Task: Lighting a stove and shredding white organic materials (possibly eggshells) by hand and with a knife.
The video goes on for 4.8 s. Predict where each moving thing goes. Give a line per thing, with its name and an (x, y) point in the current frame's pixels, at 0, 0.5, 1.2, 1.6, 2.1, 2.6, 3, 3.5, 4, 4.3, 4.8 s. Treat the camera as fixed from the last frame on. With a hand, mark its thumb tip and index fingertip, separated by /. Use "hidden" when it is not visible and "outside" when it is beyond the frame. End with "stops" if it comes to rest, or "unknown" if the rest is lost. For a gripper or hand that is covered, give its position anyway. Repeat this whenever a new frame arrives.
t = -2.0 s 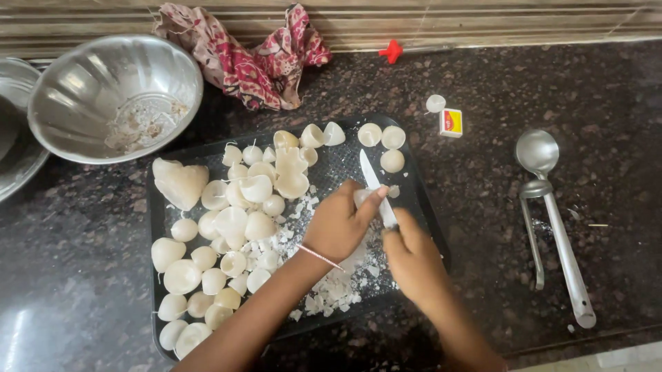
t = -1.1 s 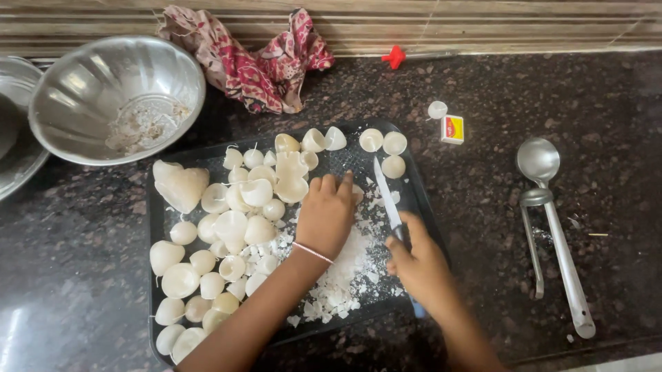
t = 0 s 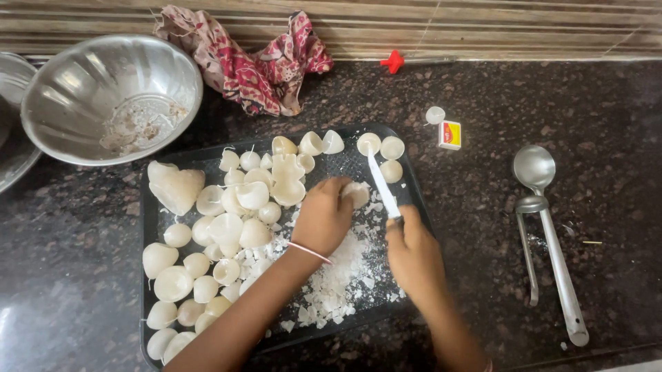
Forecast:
blue-handled knife: (393, 212) (390, 210) (385, 215) (380, 208) (373, 207) (367, 205) (367, 208) (368, 205) (364, 201) (381, 192) (382, 200)
small translucent wax piece: (356, 194) (374, 215) (376, 229) (370, 220) (363, 215) (361, 213) (364, 213) (366, 208) (364, 205) (369, 183) (374, 187)
left hand: (349, 194)/(347, 180) (364, 196)/(374, 209) (374, 217)/(386, 223) (365, 213)/(377, 211) (333, 162)/(365, 192) (298, 137)/(351, 177) (302, 133)/(341, 185) (316, 128)/(344, 180) (300, 130)/(334, 178) (389, 169)/(383, 162) (387, 203)/(403, 169)
right hand: (392, 221)/(396, 214) (359, 233)/(378, 214) (358, 248)/(375, 222) (354, 233)/(373, 215) (350, 227)/(360, 219) (350, 222)/(373, 212) (353, 221)/(371, 224) (358, 220)/(365, 222) (354, 214)/(365, 234) (367, 208)/(388, 203) (369, 211)/(376, 200)

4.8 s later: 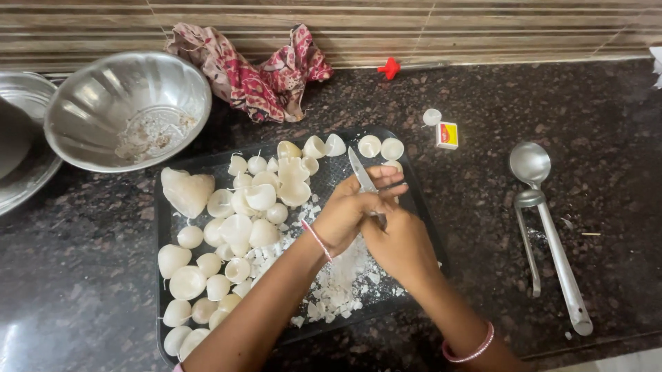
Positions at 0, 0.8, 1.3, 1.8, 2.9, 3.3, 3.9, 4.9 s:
blue-handled knife: (376, 204) (400, 205) (411, 201) (393, 219) (382, 218) (384, 213) (372, 216) (384, 220)
small translucent wax piece: (367, 191) (374, 198) (361, 198) (374, 211) (366, 205) (375, 219) (361, 210) (375, 222)
left hand: (380, 205)/(395, 173) (369, 183)/(372, 188) (357, 184)/(359, 194) (366, 199)/(375, 202) (350, 189)/(365, 199) (362, 211)/(365, 214) (340, 190)/(352, 203) (363, 215)/(375, 222)
right hand: (363, 215)/(371, 204) (382, 196)/(377, 190) (388, 198)/(410, 212) (365, 225)/(383, 224) (363, 220)/(377, 225) (362, 225)/(380, 224) (361, 219)/(358, 225) (365, 231)/(380, 227)

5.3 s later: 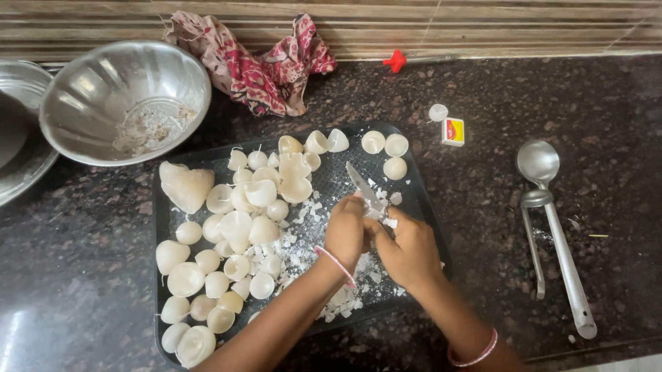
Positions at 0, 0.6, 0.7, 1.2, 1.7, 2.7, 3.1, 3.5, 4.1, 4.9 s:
blue-handled knife: (382, 213) (376, 208) (377, 207) (370, 208) (373, 197) (396, 238) (379, 289) (377, 321) (402, 287) (411, 298)
small translucent wax piece: (372, 212) (364, 199) (364, 198) (365, 194) (366, 190) (346, 268) (337, 305) (324, 340) (341, 248) (338, 255)
left hand: (356, 199)/(371, 201) (350, 184)/(359, 196) (351, 188)/(360, 197) (341, 168)/(345, 181) (353, 179)/(353, 187) (331, 283)/(333, 261) (321, 328)/(324, 298) (316, 354)/(314, 327) (330, 257)/(332, 237) (324, 263)/(320, 250)
right hand: (369, 220)/(374, 216) (366, 208)/(374, 225) (367, 210)/(374, 227) (364, 197)/(355, 214) (368, 199)/(372, 209) (370, 238)/(391, 239) (357, 282)/(374, 290) (356, 320)/(371, 326) (385, 296)/(396, 286) (394, 297)/(395, 296)

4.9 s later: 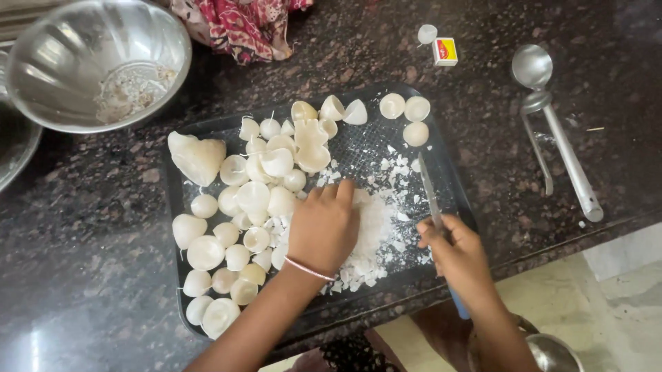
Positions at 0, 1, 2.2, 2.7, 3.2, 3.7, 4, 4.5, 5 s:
blue-handled knife: (439, 227) (439, 217) hidden (410, 188) (407, 189) (403, 189) (402, 191) (399, 194) (398, 196)
small translucent wax piece: (360, 198) (375, 165) (383, 180) stops
left hand: (351, 207)/(346, 195) (379, 175)/(365, 154) (424, 115)/(400, 84) (427, 108)/(391, 89) (419, 107)/(387, 81) (424, 104)/(392, 84) (421, 107)/(387, 86) (428, 110)/(391, 82) (427, 110)/(393, 83)
right hand: (423, 229)/(421, 229) (431, 227)/(432, 208) (410, 220)/(412, 206) (412, 220)/(417, 209) (411, 217)/(415, 207) (412, 219)/(414, 205) (409, 219)/(410, 210) (411, 230)/(410, 214) (410, 229)/(411, 211)

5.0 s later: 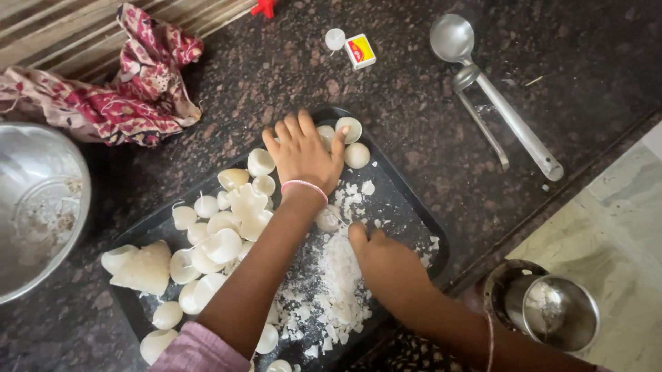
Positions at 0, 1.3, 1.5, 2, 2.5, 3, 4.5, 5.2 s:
blue-handled knife: (348, 223) (370, 221) (373, 219) (370, 227) (357, 237) (356, 241) (328, 225) (343, 232)
small translucent wax piece: (328, 218) (328, 218) (325, 215) (318, 207) (313, 211) hidden hidden hidden
left hand: (343, 130)/(300, 111) (313, 134)/(295, 117) (328, 195)/(316, 191) (317, 217)/(314, 208) (308, 218)/(306, 222) (308, 233)/(308, 231) (317, 229)/(314, 232) (315, 232)/(313, 232)
right hand: (371, 254)/(365, 235) (364, 233)/(375, 217) (377, 238)/(381, 210) (372, 246)/(372, 218) (363, 257)/(361, 228) (363, 259)/(358, 228) (358, 256)/(328, 215) (370, 268)/(342, 223)

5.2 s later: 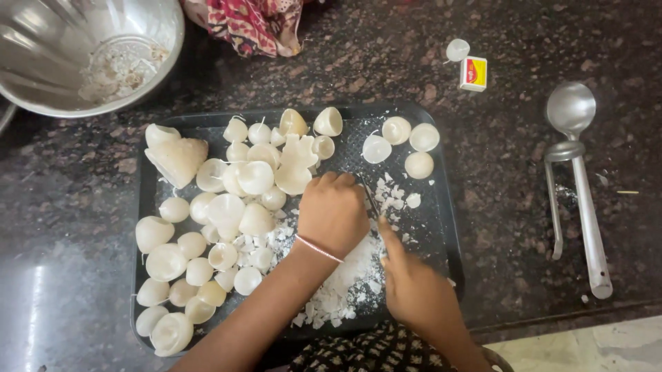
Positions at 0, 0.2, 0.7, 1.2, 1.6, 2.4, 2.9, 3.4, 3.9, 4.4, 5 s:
blue-handled knife: (380, 222) (373, 206) (376, 208) (388, 236) (388, 239) (398, 237) (391, 241) (389, 242) (387, 240) (376, 225) (378, 246)
small translucent wax piece: hidden hidden (363, 199) (351, 225) (348, 218) (357, 214) (355, 210) (352, 212) (355, 212) stops
left hand: (357, 208)/(354, 207) (361, 204)/(354, 205) (352, 200)/(349, 204) (352, 240)/(342, 219) (357, 229)/(331, 218) (358, 226)/(340, 212) (350, 223)/(342, 216) (358, 228)/(344, 207) (354, 222)/(350, 208) (351, 223)/(343, 217) (340, 220)/(344, 208)
right hand: (385, 267)/(384, 213) (380, 249)/(379, 200) (379, 245)/(378, 199) (390, 268)/(388, 221) (391, 270)/(389, 220) (399, 267)/(402, 221) (390, 270)/(390, 222) (388, 261)/(397, 231) (388, 264)/(396, 238) (376, 252)/(387, 231) (375, 267)/(389, 252)

